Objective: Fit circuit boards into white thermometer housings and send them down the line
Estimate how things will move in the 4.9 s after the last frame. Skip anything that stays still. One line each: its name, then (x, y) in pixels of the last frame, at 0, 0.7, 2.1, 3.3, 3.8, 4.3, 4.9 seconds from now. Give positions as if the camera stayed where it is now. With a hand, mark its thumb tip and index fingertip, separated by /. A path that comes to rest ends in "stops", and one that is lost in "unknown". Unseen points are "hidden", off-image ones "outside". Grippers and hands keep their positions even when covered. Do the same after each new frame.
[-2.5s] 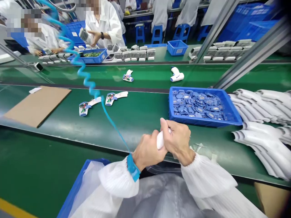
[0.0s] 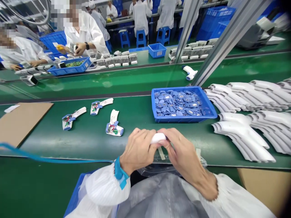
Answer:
white thermometer: (158, 138) (156, 147) (135, 84) stops
thermometer housing with circuit board: (114, 125) (114, 125) (111, 128) (155, 141) (155, 136) (162, 139) (147, 139)
white housing cover shell: hidden hidden hidden hidden hidden (209, 134) (143, 141)
left hand: (160, 144)/(159, 140) (150, 131)/(149, 139) unknown
right hand: (163, 142)/(157, 136) (162, 147)/(162, 155) (116, 124)/(111, 124) (179, 137)/(171, 128) (195, 137)/(191, 130) (215, 143)/(217, 133) (142, 131)/(146, 136)

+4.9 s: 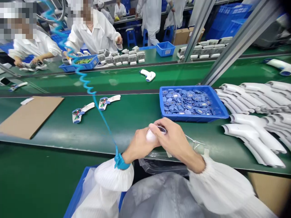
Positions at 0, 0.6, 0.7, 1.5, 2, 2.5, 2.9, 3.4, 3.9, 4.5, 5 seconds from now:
thermometer housing with circuit board: (157, 131) (150, 143) (150, 141) (133, 119) (153, 122) (163, 128) (161, 137) (146, 142) (134, 120) (158, 77) (158, 77)
thermometer housing with circuit board: (107, 101) (107, 101) (107, 101) (107, 101) (107, 101) (107, 101) (107, 101) (107, 101) (107, 101) (119, 102) (155, 135)
white housing cover shell: (151, 135) (150, 144) (149, 143) (133, 120) (153, 123) (163, 129) (161, 139) (146, 144) (134, 120) (158, 77) (158, 77)
small blue plastic cap: hidden hidden hidden hidden (160, 121) (172, 129) (165, 126) (159, 124) (154, 122) hidden hidden
left hand: (162, 141)/(159, 138) (157, 144)/(157, 140) (159, 144)/(157, 139) (131, 126)/(128, 124) (155, 129)/(154, 126) (161, 131)/(160, 129) (150, 120)/(146, 134) (132, 118)/(137, 131) (127, 106)/(123, 116) (121, 103)/(119, 101) (161, 139)/(158, 135)
right hand: (151, 125)/(154, 130) (150, 119)/(159, 136) (155, 117)/(161, 135) (170, 99)/(167, 101) (162, 119)/(156, 117) (168, 128)/(163, 124) (158, 138)/(158, 136) (148, 149)/(148, 149) (162, 135)/(160, 130) (162, 132)/(160, 129) (163, 134)/(161, 136)

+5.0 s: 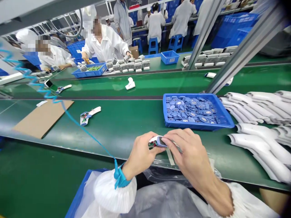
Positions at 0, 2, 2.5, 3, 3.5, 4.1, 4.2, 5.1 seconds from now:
thermometer housing with circuit board: (157, 142) (166, 137) (167, 144) (156, 151) (151, 143) (142, 136) (141, 130) (156, 126)
white housing cover shell: hidden (211, 146) (166, 146) (156, 152) (152, 143) (141, 138) (141, 131) (156, 129)
left hand: (163, 145)/(161, 142) (165, 143)/(166, 136) (167, 147)/(167, 141) (162, 149)/(161, 147) (157, 147)/(156, 142) (142, 142)/(138, 138) (138, 138)/(137, 131) (161, 131)/(161, 125)
right hand: (165, 140)/(163, 143) (214, 157)/(218, 148) (170, 150)/(171, 140) (151, 123)/(160, 139) (149, 119)/(156, 135) (168, 111)/(166, 113) (170, 109)/(169, 108) (165, 121)/(165, 120)

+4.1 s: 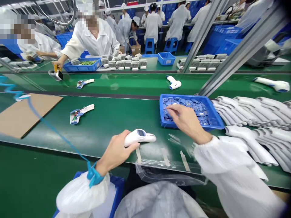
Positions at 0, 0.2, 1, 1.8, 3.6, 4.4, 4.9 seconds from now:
thermometer housing with circuit board: (139, 137) (138, 129) (158, 124) (159, 141) (166, 78) stops
thermometer housing with circuit board: (84, 83) (84, 83) (84, 83) (84, 83) (126, 75) (181, 151) (181, 139)
white housing cover shell: (138, 139) (139, 130) (158, 126) (159, 142) (166, 78) stops
left hand: (138, 143)/(134, 139) (134, 138)/(133, 131) (159, 132)/(158, 126) (147, 127)/(144, 140) (122, 84)/(120, 85) (171, 154)/(167, 150) (164, 138)/(162, 140)
right hand: (166, 112)/(163, 114) (166, 110)/(165, 109) (163, 122)/(162, 120) (158, 146)/(161, 145) (176, 120)/(164, 123) (176, 147)/(171, 145) (212, 153)/(214, 150)

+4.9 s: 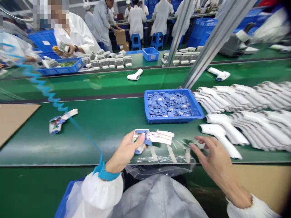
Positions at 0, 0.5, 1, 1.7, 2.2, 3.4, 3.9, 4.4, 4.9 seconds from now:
thermometer housing with circuit board: (151, 137) (151, 136) (148, 139) (138, 162) (127, 157) (109, 141) (109, 134) (126, 133) (139, 135)
white housing cover shell: (220, 136) (188, 139) (151, 144) (145, 167) (140, 158) (124, 141) (121, 132) (136, 133) (145, 137)
small blue plastic cap: hidden hidden hidden hidden hidden hidden hidden (147, 128) (150, 134)
left hand: (146, 135)/(146, 137) (154, 138)/(153, 137) (152, 142)/(151, 140) (140, 162)/(141, 146) (145, 156)/(142, 149) (130, 145)/(128, 139) (129, 133)/(127, 131) (142, 137)/(142, 128) (146, 139)/(149, 136)

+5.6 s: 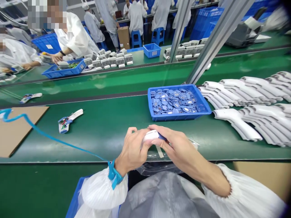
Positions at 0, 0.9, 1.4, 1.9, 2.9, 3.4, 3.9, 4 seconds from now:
thermometer housing with circuit board: hidden (144, 149) (135, 150) (128, 143) (131, 129) (84, 70) stops
thermometer housing with circuit board: (69, 121) (69, 121) (69, 121) (69, 121) (69, 121) (81, 118) (94, 115) (124, 122)
white housing cover shell: hidden (144, 149) (135, 152) (128, 145) (131, 130) (84, 70) stops
left hand: (151, 139)/(154, 134) (141, 125)/(139, 137) (125, 122)/(130, 134) (115, 120)/(126, 132) (127, 116)/(131, 123) (84, 81)/(84, 86) (97, 116)/(93, 115) (125, 126)/(122, 122)
right hand: (153, 137)/(147, 130) (152, 147)/(153, 143) (143, 152)/(146, 154) (143, 149)/(146, 148) (140, 144)/(147, 150) unknown

